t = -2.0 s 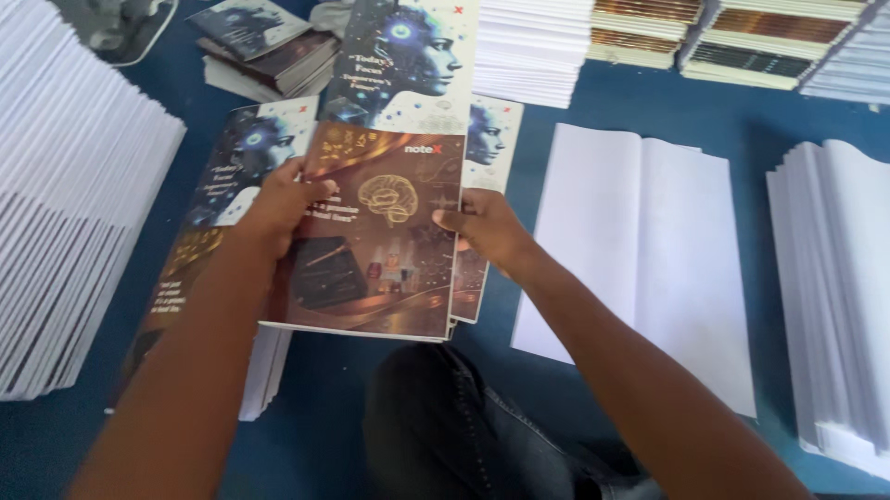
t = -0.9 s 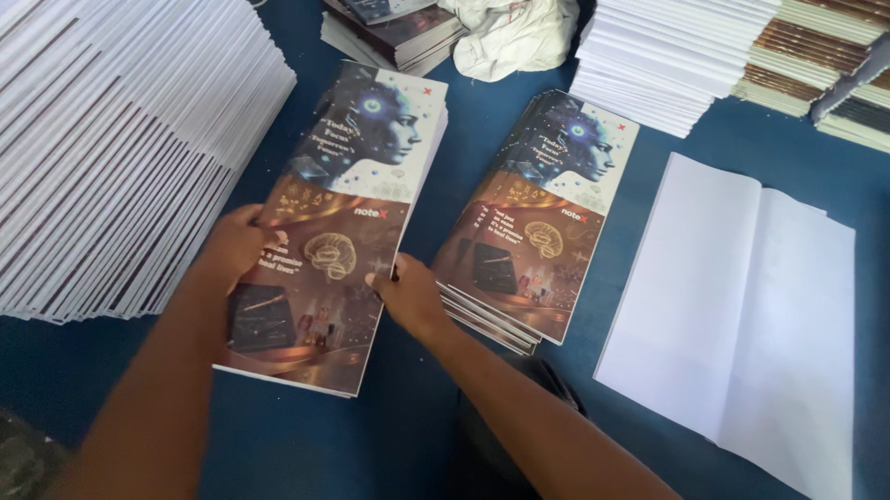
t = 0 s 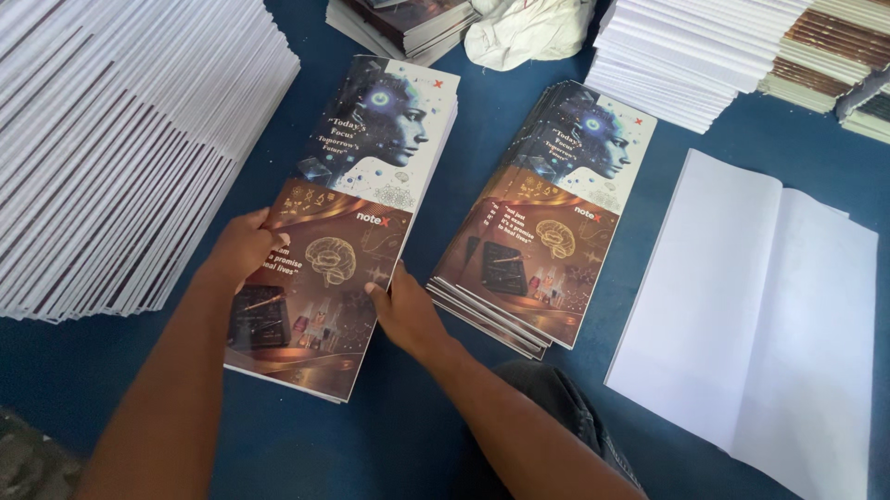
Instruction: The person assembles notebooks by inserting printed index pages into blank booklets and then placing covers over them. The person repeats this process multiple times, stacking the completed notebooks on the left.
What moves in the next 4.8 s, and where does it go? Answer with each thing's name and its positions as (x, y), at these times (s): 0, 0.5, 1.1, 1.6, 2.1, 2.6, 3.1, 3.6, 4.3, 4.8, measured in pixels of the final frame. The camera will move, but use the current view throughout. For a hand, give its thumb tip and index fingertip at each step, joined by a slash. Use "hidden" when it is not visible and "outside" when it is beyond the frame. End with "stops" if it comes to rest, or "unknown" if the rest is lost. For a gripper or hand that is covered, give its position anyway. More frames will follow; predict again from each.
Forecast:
assembled notebook with printed cover: (349, 208) (348, 208) (349, 210) (349, 210) (324, 203) (337, 191) stops
left hand: (286, 239)/(289, 219) (287, 239)/(287, 217) (288, 240)/(285, 210) (288, 240)/(275, 197) (379, 188)/(376, 183) (589, 233)/(579, 229) (649, 334)/(640, 314) (638, 345)/(614, 323) (627, 346)/(634, 327) (662, 362)/(664, 340)
right hand: (369, 284)/(380, 264) (370, 284)/(404, 250) (371, 288)/(407, 258) (380, 270)/(420, 250) (507, 227)/(506, 208) (673, 268)/(660, 253) (756, 367)/(747, 352) (724, 464)/(749, 410) (736, 465)/(754, 405) (759, 463)/(774, 404)

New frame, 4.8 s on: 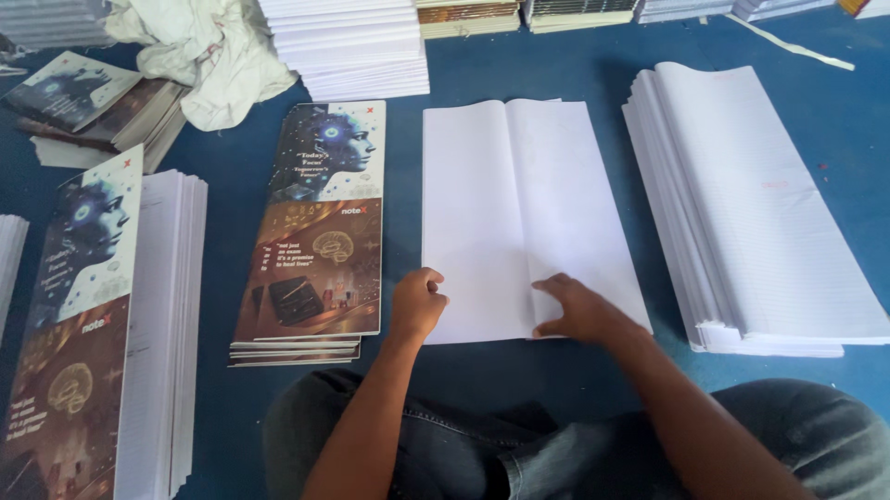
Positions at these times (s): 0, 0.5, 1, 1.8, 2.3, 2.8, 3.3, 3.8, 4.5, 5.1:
folded lined paper booklet: (758, 194) (758, 194) (751, 189) (767, 187) (758, 183) (750, 184) (719, 189) (700, 197) (675, 181) (603, 195)
printed index sheet: (523, 215) (523, 215) (523, 215) (523, 215) (523, 215) (523, 215) (523, 215) (523, 215) (523, 215) (501, 220)
left hand: (445, 298)/(439, 280) (464, 296)/(463, 285) (491, 293)/(490, 278) (703, 269)/(684, 271) (692, 273)/(695, 280) (703, 271)/(693, 265) (662, 256)/(657, 250) (632, 267)/(624, 258) (602, 277)/(594, 271) (440, 271)/(437, 259)
right hand: (537, 336)/(533, 283) (651, 275)/(663, 243) (708, 274)/(732, 238) (684, 251)/(707, 223) (692, 234)/(706, 229) (694, 234)/(705, 229) (731, 237)/(768, 250) (716, 230)/(728, 247) (702, 211)/(709, 199) (631, 213)/(635, 198)

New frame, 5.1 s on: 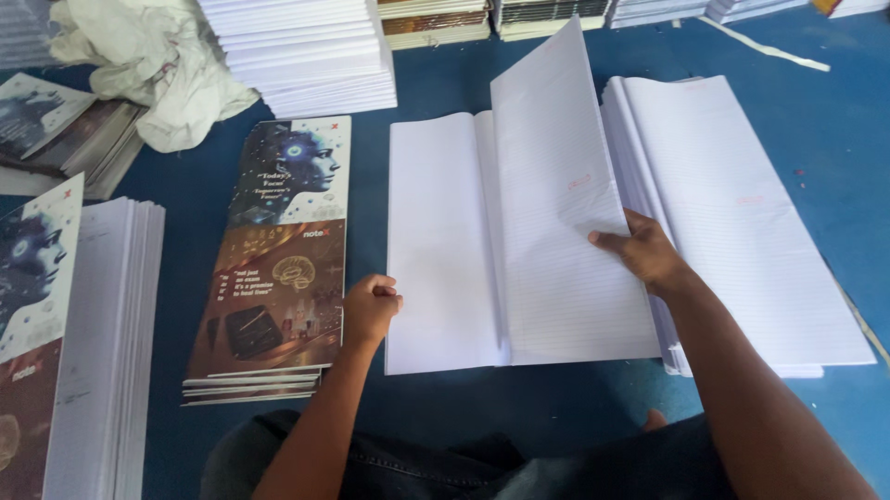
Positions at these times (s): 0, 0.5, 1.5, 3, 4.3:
folded lined paper booklet: (563, 215) (546, 222) (544, 223) (543, 218) (590, 218)
printed index sheet: (466, 239) (460, 236) (463, 235) (460, 236) (535, 221)
left hand: (399, 298)/(397, 284) (429, 319)/(393, 303) (449, 323)/(405, 285) (408, 286)/(409, 279) (524, 276)/(509, 256)
right hand: (590, 236)/(596, 218) (572, 244)/(578, 227) (572, 246)/(577, 232) (568, 239)/(575, 226) (571, 230)/(573, 222)

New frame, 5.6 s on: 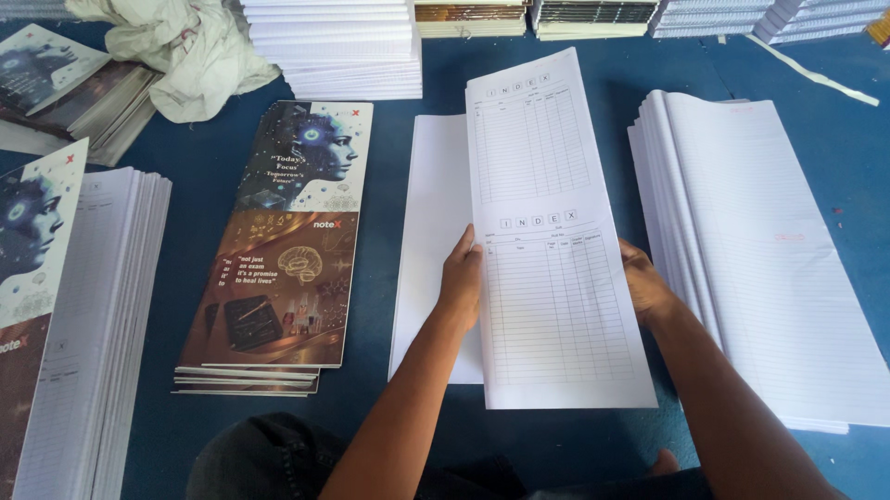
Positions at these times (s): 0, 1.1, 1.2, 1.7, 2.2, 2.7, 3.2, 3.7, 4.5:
printed index sheet: (548, 233) (543, 227) (543, 227) (543, 226) (544, 226) (543, 227) (539, 229) (531, 248) (530, 250)
left hand: (478, 248)/(475, 229) (472, 242)/(469, 224) (472, 242)/(469, 224) (475, 242)/(470, 225) (475, 242)/(470, 224) (477, 237)/(492, 242) (498, 246)/(501, 245) (495, 259)/(495, 262) (496, 262)/(498, 263)
right hand: (586, 251)/(581, 246) (579, 257)/(576, 242) (580, 256)/(574, 245) (582, 250)/(577, 247) (582, 252)/(575, 249) (583, 250)/(579, 246) (585, 254)/(574, 250) (577, 260)/(574, 262) (572, 259)/(567, 268)

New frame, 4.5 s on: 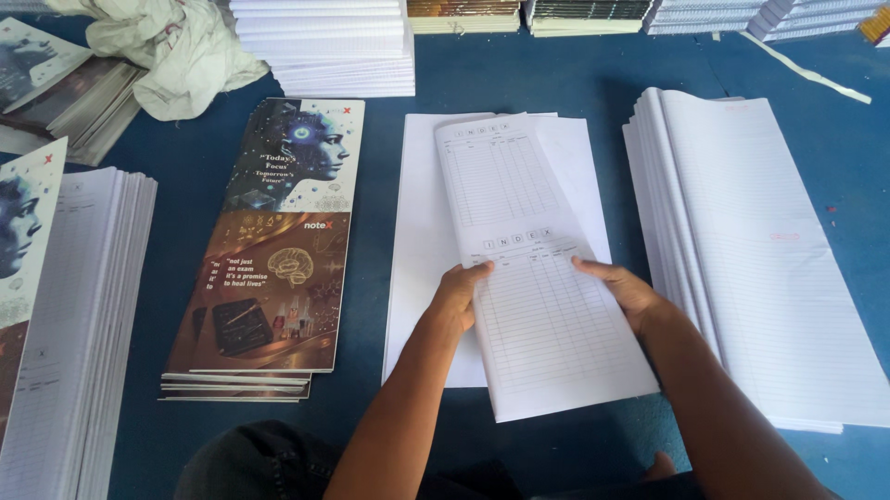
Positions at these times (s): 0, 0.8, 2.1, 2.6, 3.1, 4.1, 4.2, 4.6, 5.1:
left hand: (491, 262)/(494, 263) (487, 255)/(491, 257) (491, 306)/(488, 306) (396, 292)/(399, 268) (346, 274)/(311, 260) (338, 279)/(334, 261) (338, 286)/(329, 253) (329, 284)/(322, 242) (350, 283)/(323, 233)
right hand: (568, 260)/(563, 268) (560, 288)/(570, 267) (549, 298)/(560, 286) (549, 301)/(557, 288) (548, 301)/(557, 287) (548, 299)/(557, 288) (548, 299)/(558, 289) (548, 301)/(558, 287) (555, 300)/(569, 283)

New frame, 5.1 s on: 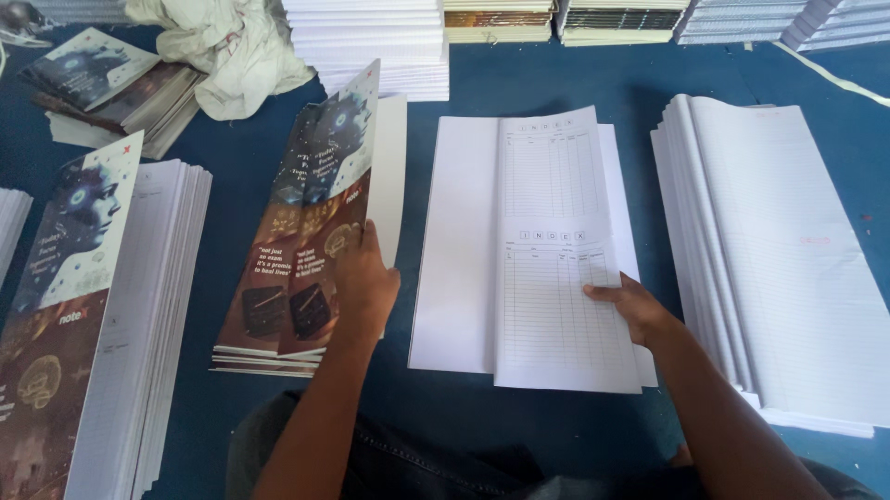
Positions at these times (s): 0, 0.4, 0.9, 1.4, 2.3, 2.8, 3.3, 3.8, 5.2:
printed index sheet: (560, 246) (577, 247) (606, 231) (610, 237) (612, 244) (610, 236) (611, 228) (608, 220) hidden
printed noteX cover: (334, 211) (376, 224) (464, 218) (500, 222) (544, 233) (549, 234) (544, 232) (541, 224) (547, 217)
left hand: (387, 267)/(365, 220) (420, 289)/(404, 238) (504, 279)/(493, 234) (553, 278)/(542, 241) (603, 294)/(607, 262) (531, 263)/(510, 241) (480, 263)/(478, 241) (477, 254)/(475, 233) (483, 251)/(482, 228)
right hand: (580, 290)/(594, 277) (602, 289)/(611, 275) (630, 278)/(637, 261) (631, 279)/(643, 263) (593, 279)/(592, 265) (593, 276)/(592, 264) (594, 277)/(593, 259) (588, 277)/(588, 259) (588, 283)/(586, 267)

